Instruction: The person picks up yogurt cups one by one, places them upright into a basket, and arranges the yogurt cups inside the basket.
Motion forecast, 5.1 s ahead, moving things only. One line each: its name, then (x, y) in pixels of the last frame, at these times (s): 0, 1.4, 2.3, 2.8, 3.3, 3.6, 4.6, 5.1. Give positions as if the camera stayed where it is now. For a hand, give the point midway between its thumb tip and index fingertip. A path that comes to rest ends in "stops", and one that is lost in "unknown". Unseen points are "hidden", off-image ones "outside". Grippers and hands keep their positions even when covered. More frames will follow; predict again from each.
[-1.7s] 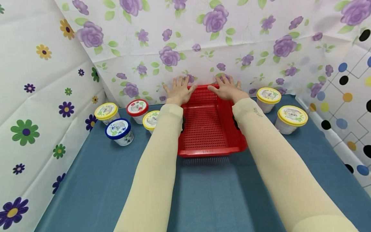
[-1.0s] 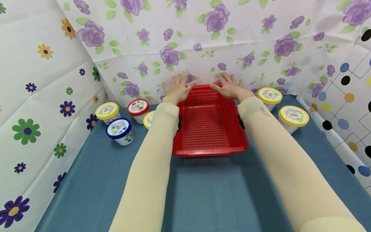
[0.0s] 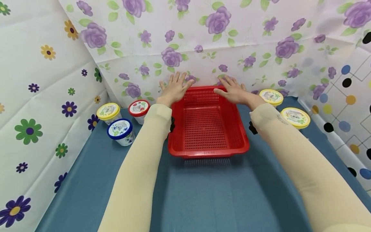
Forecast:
right hand: (214, 85) (225, 97) (232, 106) (234, 109) (237, 113) (238, 115) (234, 117) (234, 120)

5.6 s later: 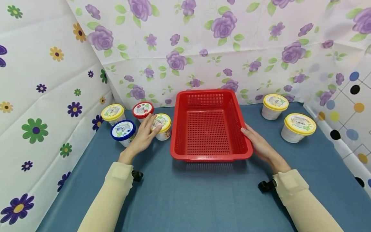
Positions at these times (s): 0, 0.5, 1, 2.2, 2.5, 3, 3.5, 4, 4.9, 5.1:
yogurt cup with yellow lid: (162, 127) (162, 127) (162, 127) (162, 126) (162, 126) (161, 124) (160, 120) (159, 113) (162, 101) (164, 100)
left hand: (158, 121) (159, 123) (160, 124) (162, 125) (163, 125) (162, 122) (161, 119) (159, 112) (162, 101) (164, 100)

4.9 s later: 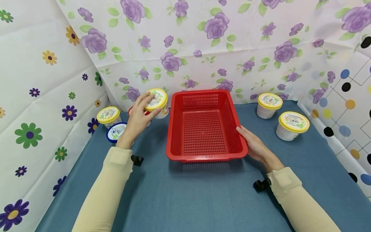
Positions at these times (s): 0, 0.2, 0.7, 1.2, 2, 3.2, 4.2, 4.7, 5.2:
yogurt cup with yellow lid: (157, 102) (159, 101) (164, 98) (169, 95) (174, 88) (181, 85) (186, 88) (186, 92) (188, 97)
left hand: (157, 102) (159, 101) (164, 98) (169, 95) (174, 87) (181, 81) (187, 84) (187, 89) (188, 94)

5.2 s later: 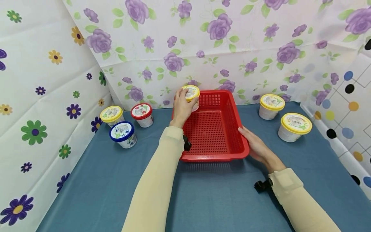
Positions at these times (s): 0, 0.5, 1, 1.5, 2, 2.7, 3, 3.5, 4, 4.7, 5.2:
yogurt cup with yellow lid: (190, 97) (191, 101) (193, 105) (193, 106) (193, 108) stops
left hand: (191, 94) (192, 97) (193, 101) (194, 103) (194, 106) (194, 107) (195, 107) (194, 106) (193, 104) (192, 96) (185, 90)

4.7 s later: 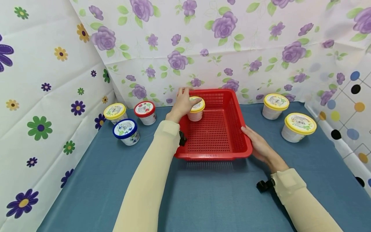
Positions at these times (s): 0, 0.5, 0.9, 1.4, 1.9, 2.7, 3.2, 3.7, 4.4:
left hand: (195, 95) (188, 88) (182, 87) (174, 87) (166, 90) (157, 95) (151, 98) (145, 101) (135, 107)

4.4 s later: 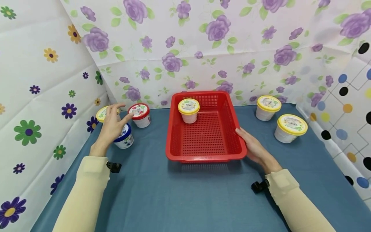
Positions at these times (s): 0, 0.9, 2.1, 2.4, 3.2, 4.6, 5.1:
yogurt cup with blue lid: (123, 136) (123, 136) (123, 136) (122, 134) (122, 135) (122, 131) (124, 126)
left hand: (129, 109) (120, 119) (122, 130) (122, 132) (122, 133) (121, 129) (123, 124)

